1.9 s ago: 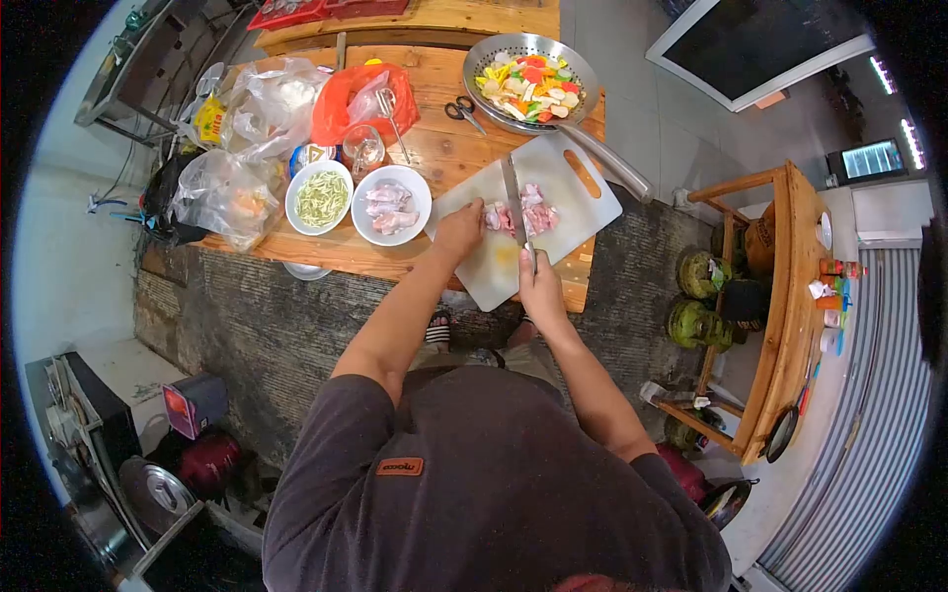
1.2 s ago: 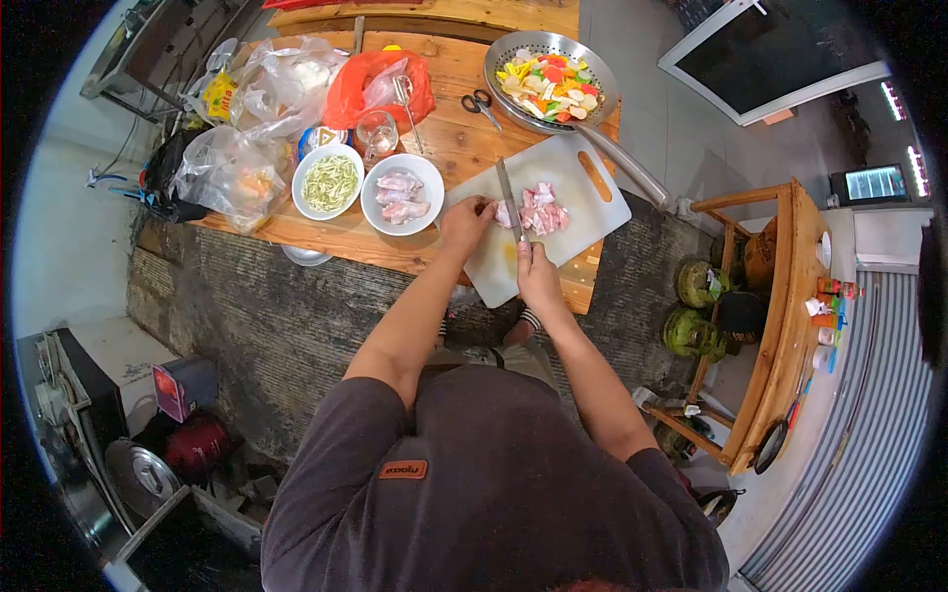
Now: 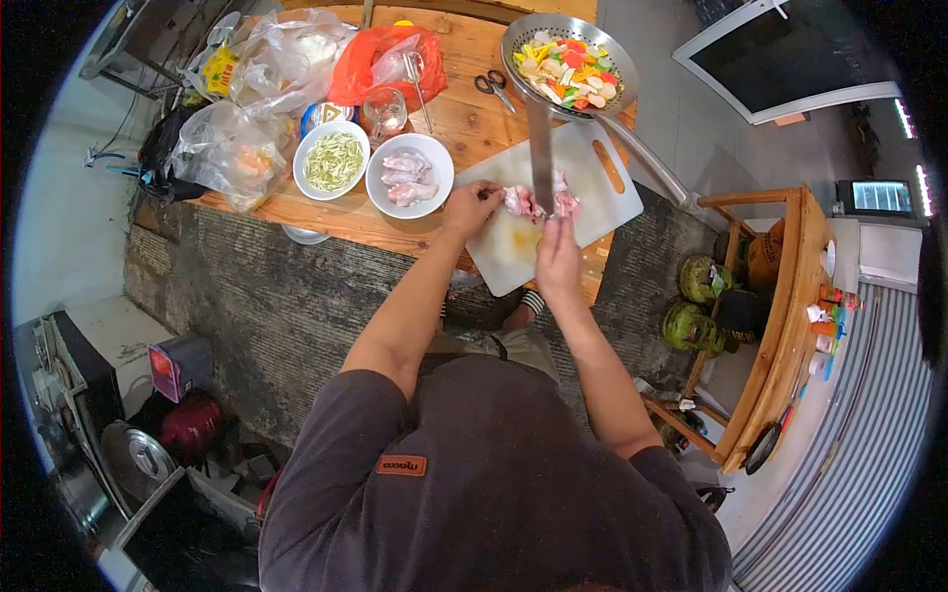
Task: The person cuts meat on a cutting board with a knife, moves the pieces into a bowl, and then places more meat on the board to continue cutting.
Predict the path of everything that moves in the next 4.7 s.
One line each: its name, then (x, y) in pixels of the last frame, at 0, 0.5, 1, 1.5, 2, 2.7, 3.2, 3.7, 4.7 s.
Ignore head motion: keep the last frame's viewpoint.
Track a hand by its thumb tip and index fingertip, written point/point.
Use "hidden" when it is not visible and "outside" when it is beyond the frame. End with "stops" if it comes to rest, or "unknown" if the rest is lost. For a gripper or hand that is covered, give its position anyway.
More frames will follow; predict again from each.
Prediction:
steel cleaver knife: (544, 173) (525, 198) (529, 194) (527, 208) (525, 203) (543, 212) (528, 217) (543, 209) (532, 237)
raw chicken wing piece: (514, 198) (514, 200) (516, 201) (519, 202) (518, 200) (508, 203) (506, 208) (492, 202) (482, 211)
left hand: (503, 193)/(496, 190) (510, 192)/(504, 188) (512, 195)/(510, 185) (509, 196)/(511, 186) (512, 194)/(507, 188) (504, 208)/(488, 198) (501, 216)/(491, 203) (503, 204)/(486, 199) (490, 210)/(485, 202)
right hand: (543, 219)/(543, 223) (529, 231)/(533, 246) (536, 228)/(533, 243) (530, 242)/(533, 262) (525, 226)/(531, 248) (551, 244)/(541, 264) (535, 255)/(544, 265) (553, 244)/(553, 258) (542, 270)/(547, 285)

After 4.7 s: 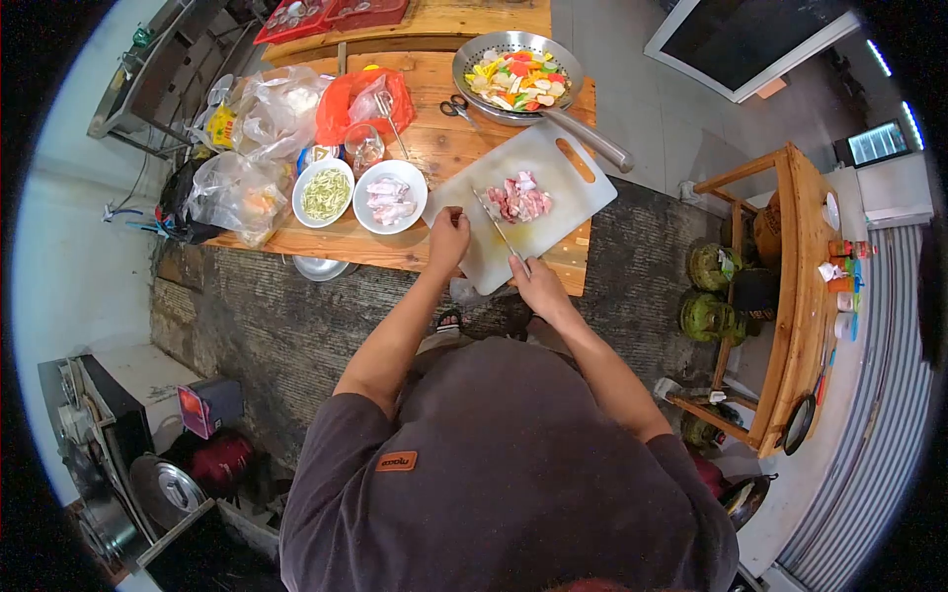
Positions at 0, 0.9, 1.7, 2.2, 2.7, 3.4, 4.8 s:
steel cleaver knife: (501, 231) (532, 203) (523, 215) (527, 244) (522, 246) (518, 234) (512, 212)
pile of chopped chicken: (520, 198) (540, 190) stops
raw chicken wing piece: hidden hidden (376, 188) (386, 184) (387, 184) (425, 203) (495, 207)
left hand: (463, 215)/(459, 210) (467, 226)/(459, 220) (397, 207)/(392, 199) (381, 192)/(378, 183) (385, 195)/(379, 180) (424, 209)/(418, 202) (493, 218)/(490, 208)
right hand: (513, 258)/(524, 275) (541, 232)/(552, 244) (543, 241)/(538, 268) (546, 275)/(538, 299) (538, 281)/(532, 304) (521, 255)/(534, 263) (522, 255)/(531, 256)

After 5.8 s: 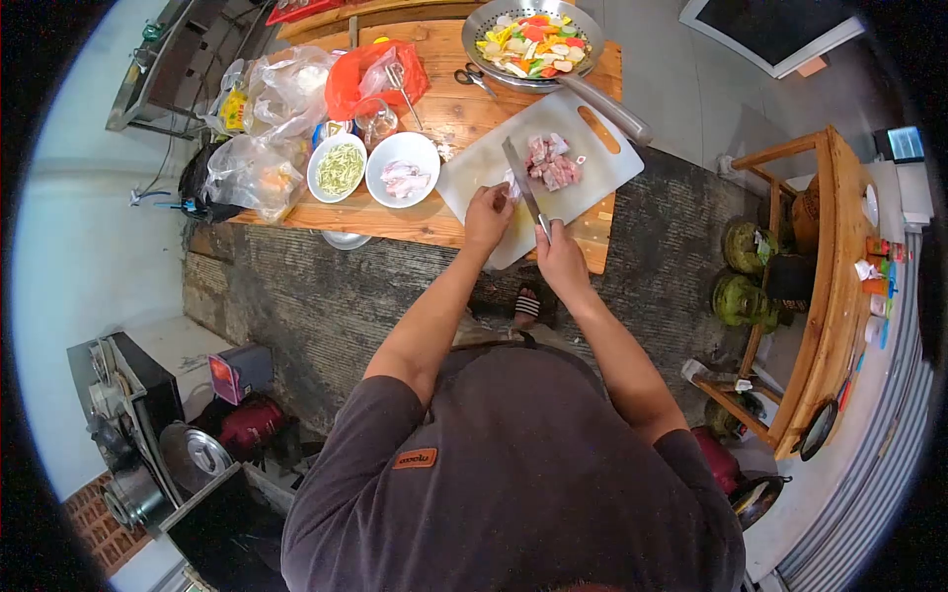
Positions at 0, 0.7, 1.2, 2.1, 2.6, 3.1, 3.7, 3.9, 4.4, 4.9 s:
steel cleaver knife: (526, 188) (519, 176) (523, 158) (516, 174) (516, 157) (515, 178) (523, 185) (510, 168) (522, 184) (524, 161)
right hand: (539, 228)/(550, 230) (528, 219)/(543, 223) (532, 205)/(546, 209) (522, 214)/(538, 219) (525, 203)/(539, 212) (522, 208)/(539, 220) (530, 217)/(543, 230) (521, 203)/(535, 217) (530, 215)/(541, 231) (538, 198)/(542, 214)

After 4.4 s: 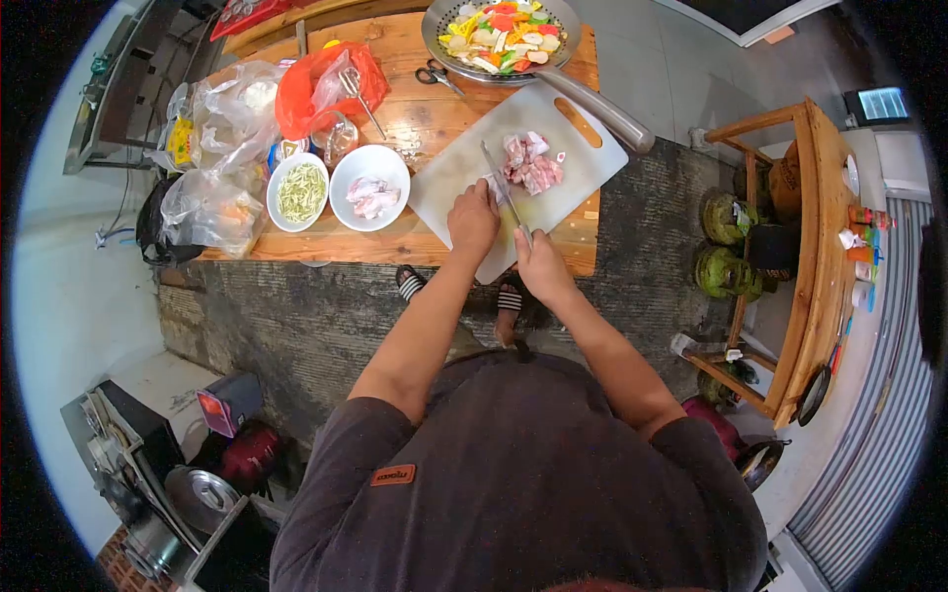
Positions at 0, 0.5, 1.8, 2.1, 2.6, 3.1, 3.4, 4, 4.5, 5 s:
steel cleaver knife: (504, 192) (505, 170) (496, 172) (500, 177) (493, 180) (498, 178) (496, 177) (495, 183) (496, 175) (506, 153)
right hand: (516, 227)/(527, 240) (524, 211)/(529, 225) (509, 199)/(519, 212) (521, 214)/(528, 230) (510, 210)/(521, 229) (516, 216)/(525, 235) (513, 213)/(524, 231) (507, 215)/(520, 227) (513, 207)/(523, 224) (524, 203)/(525, 217)

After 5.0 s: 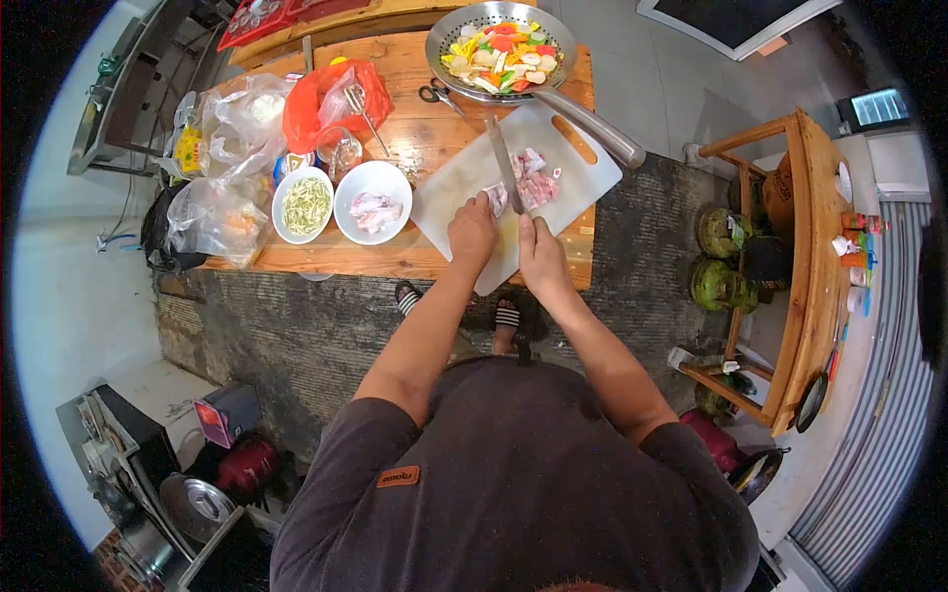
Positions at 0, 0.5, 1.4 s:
steel cleaver knife: (505, 170) (502, 172) (498, 204)
right hand: (522, 218)/(523, 231) (515, 219)/(519, 235) (505, 235)/(519, 255)

